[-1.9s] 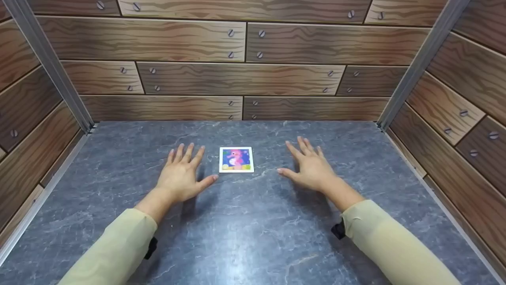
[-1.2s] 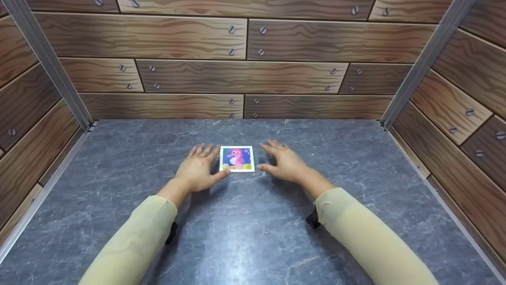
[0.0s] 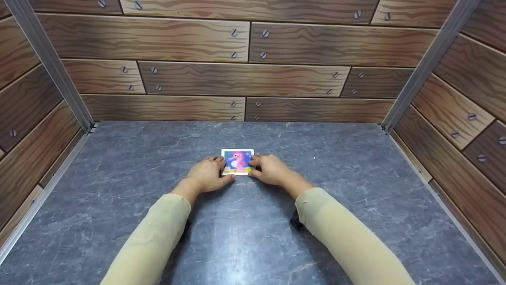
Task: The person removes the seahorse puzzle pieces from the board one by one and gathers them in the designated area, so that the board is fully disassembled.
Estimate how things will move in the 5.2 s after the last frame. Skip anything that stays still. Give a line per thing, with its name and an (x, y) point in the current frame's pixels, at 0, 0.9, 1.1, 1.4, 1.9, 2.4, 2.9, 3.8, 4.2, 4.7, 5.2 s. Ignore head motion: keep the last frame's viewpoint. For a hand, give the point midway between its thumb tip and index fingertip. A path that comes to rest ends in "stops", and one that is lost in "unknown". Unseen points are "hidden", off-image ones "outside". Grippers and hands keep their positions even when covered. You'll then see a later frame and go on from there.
seahorse puzzle board: (238, 162) (239, 170) (239, 172) (240, 174) (242, 180) (243, 185) (245, 191) (247, 197) (247, 199) stops
left hand: (239, 173) (236, 182) (237, 184) (237, 188) (238, 195) (239, 197) (240, 205) (240, 212) (246, 212) stops
right hand: (256, 171) (257, 180) (258, 182) (259, 185) (261, 191) (262, 195) (264, 201) (266, 208) stops

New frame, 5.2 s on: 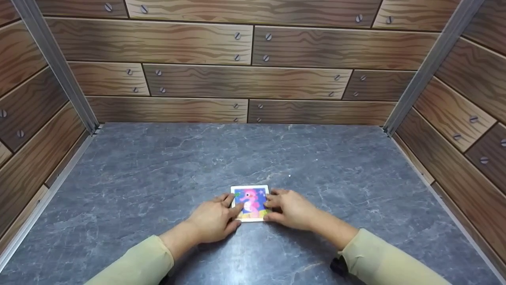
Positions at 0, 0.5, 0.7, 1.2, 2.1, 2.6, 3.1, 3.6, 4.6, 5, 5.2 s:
right hand: (270, 211) (259, 190) (252, 190) (246, 194) (247, 195) stops

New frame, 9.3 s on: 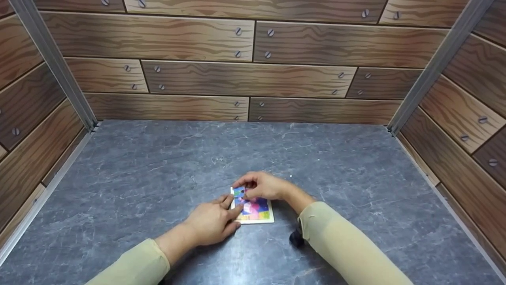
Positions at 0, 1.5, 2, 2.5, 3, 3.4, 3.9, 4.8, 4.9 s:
blue-green corner puzzle piece: (239, 192) (236, 186) (248, 172) (265, 173) (276, 175) (276, 178) stops
right hand: (247, 195) (247, 186) (259, 175) (277, 175) (286, 177) (286, 179) stops

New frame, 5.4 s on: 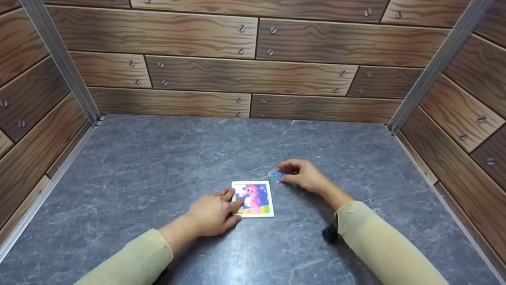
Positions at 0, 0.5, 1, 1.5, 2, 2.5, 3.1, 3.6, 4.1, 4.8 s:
right hand: (286, 176) (278, 173) (261, 178) (256, 184) (255, 188) (255, 191) stops

